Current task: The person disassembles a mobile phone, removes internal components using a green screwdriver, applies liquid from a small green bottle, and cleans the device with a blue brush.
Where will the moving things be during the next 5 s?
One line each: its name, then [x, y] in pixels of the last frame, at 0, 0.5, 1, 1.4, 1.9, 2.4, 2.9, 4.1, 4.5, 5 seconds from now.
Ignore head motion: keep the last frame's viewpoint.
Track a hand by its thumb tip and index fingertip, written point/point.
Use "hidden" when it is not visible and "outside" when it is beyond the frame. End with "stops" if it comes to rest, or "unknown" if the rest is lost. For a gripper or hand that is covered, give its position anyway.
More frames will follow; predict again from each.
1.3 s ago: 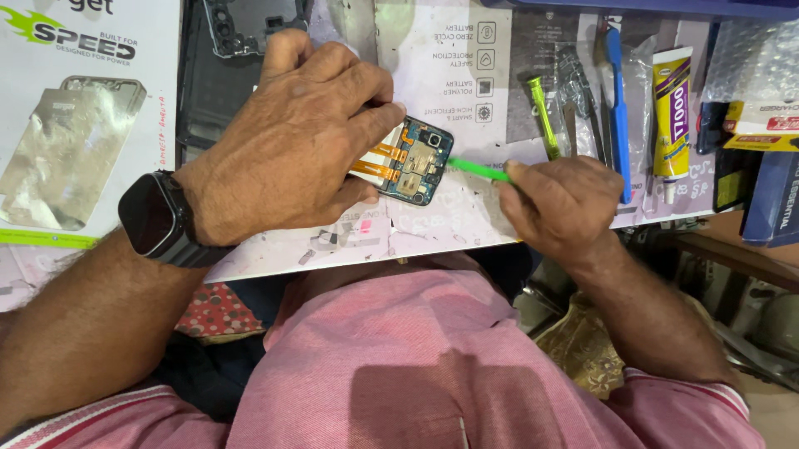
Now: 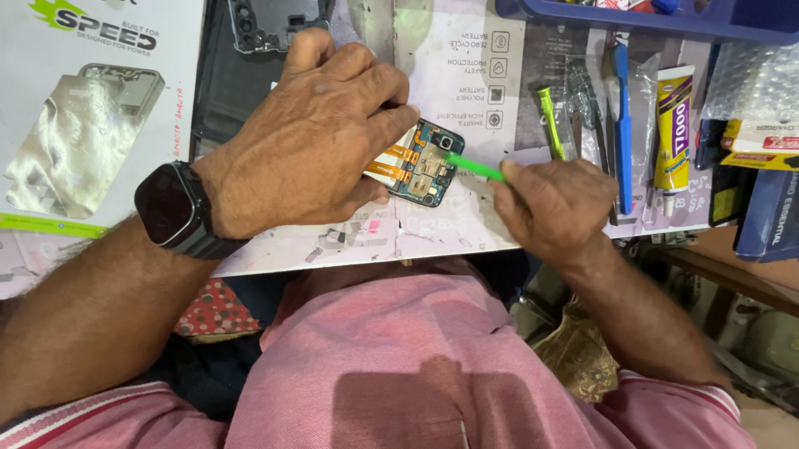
opened mobile phone with exposed circuit board: [409, 160] [408, 160] [409, 158] [407, 156] [407, 157] [405, 156] [409, 153] [421, 134] stops
left hand: [380, 194]/[415, 115] [379, 196]/[413, 114] [379, 193]/[414, 114] [381, 196]/[414, 116] [380, 197]/[413, 115] [380, 196]/[413, 116] [384, 192]/[413, 114] [410, 198]/[397, 111] stops

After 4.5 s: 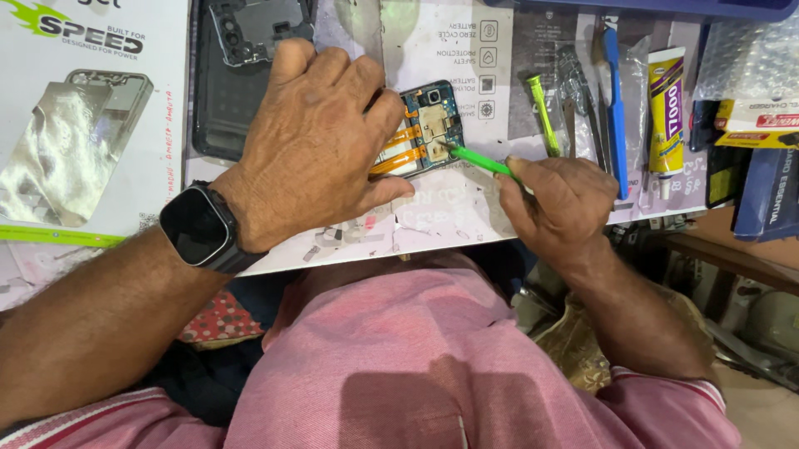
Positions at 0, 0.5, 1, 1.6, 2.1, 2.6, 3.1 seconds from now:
small green-handled brush tool: [486, 162] [482, 166] [484, 169] [486, 163] [486, 171] [481, 171] [471, 181]
left hand: [405, 194]/[386, 110] [403, 197]/[384, 112] [404, 196]/[384, 110] [405, 195]/[383, 109] [405, 197]/[384, 110] [405, 200]/[382, 114] [388, 198]/[400, 103]
right hand: [496, 171]/[508, 157] [486, 162]/[499, 145] [496, 172]/[511, 159] [500, 178]/[513, 167] [503, 184]/[516, 171] [499, 181]/[514, 168] [490, 189]/[504, 175]

